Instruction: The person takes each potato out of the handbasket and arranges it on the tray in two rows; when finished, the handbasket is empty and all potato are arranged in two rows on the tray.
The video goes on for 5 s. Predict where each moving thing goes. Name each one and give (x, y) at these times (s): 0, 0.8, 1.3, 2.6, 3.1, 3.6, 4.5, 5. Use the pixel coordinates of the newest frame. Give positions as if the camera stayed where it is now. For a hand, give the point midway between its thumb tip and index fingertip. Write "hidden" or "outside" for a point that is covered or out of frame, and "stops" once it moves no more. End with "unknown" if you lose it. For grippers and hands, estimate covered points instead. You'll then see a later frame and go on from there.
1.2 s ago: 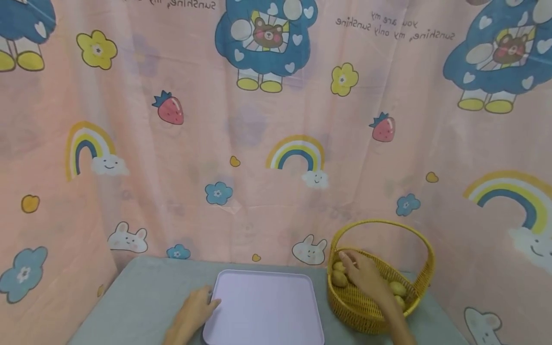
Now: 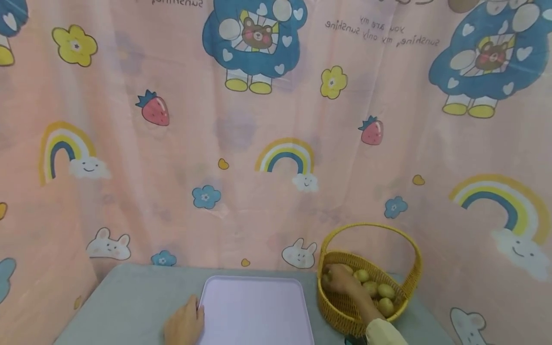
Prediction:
small yellow potato: (327, 279) (327, 268) (293, 263) (215, 281) stops
right hand: (331, 276) (331, 264) (296, 260) (227, 275) (228, 273) (226, 278) (235, 270) (263, 258)

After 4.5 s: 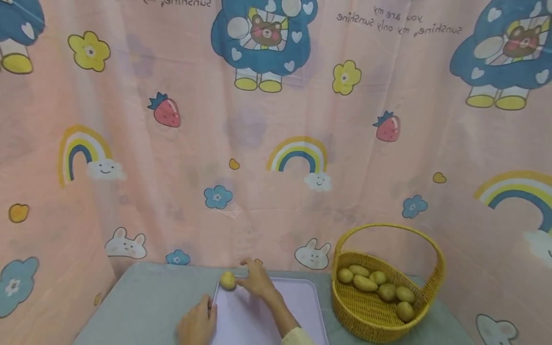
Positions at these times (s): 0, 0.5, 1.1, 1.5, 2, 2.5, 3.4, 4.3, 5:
small yellow potato: (345, 275) (345, 275) (345, 275) (345, 275) (345, 275) (344, 279) (353, 262) (307, 253) (267, 268)
right hand: (247, 271) (275, 259) (341, 238) (356, 241) (350, 260) (347, 273) (357, 260) (309, 250) (270, 269)

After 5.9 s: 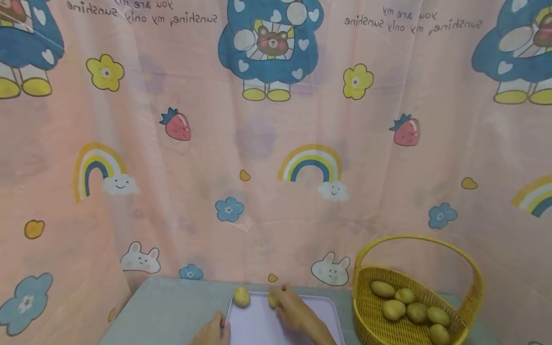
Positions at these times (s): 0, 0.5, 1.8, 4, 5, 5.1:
long yellow potato: (393, 310) (393, 310) (393, 310) (388, 309) (373, 283) (368, 281)
right hand: (280, 297) (277, 301) (312, 270) (393, 309) (377, 276) (373, 273)

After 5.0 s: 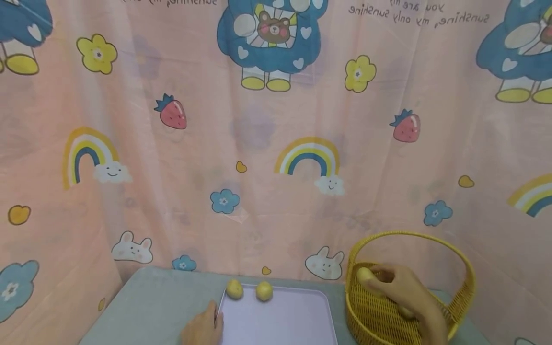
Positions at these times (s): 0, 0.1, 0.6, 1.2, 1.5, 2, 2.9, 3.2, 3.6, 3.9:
long yellow potato: (367, 279) (363, 277) (333, 269) (299, 275) (292, 285) (293, 293) stops
right hand: (372, 272) (368, 269) (337, 265) (303, 272) (297, 285) (301, 292) (302, 284) (309, 275) (332, 264) (358, 263)

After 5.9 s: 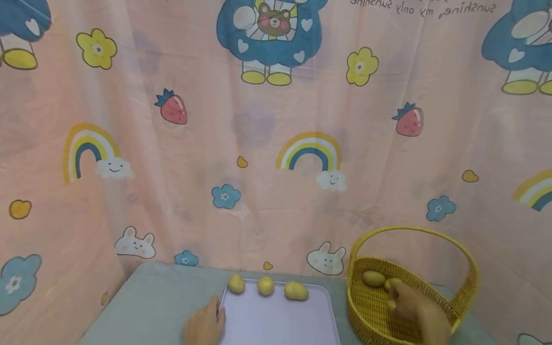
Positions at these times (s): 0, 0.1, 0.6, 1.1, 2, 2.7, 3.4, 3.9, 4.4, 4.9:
small yellow potato: (393, 301) (392, 300) (384, 296) (357, 284) (316, 281) (319, 291) stops
right hand: (396, 305) (394, 303) (386, 295) (357, 283) (318, 281) (325, 287) (325, 288) (324, 282) (323, 280) (332, 270)

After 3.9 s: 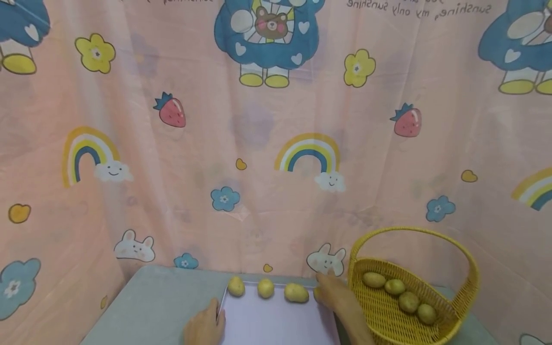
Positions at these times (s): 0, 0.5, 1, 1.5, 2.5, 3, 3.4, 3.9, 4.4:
small yellow potato: (427, 314) (427, 314) (427, 314) hidden hidden hidden (411, 301) (389, 282) (352, 274)
right hand: (325, 284) (323, 282) (331, 272) (387, 265) unknown

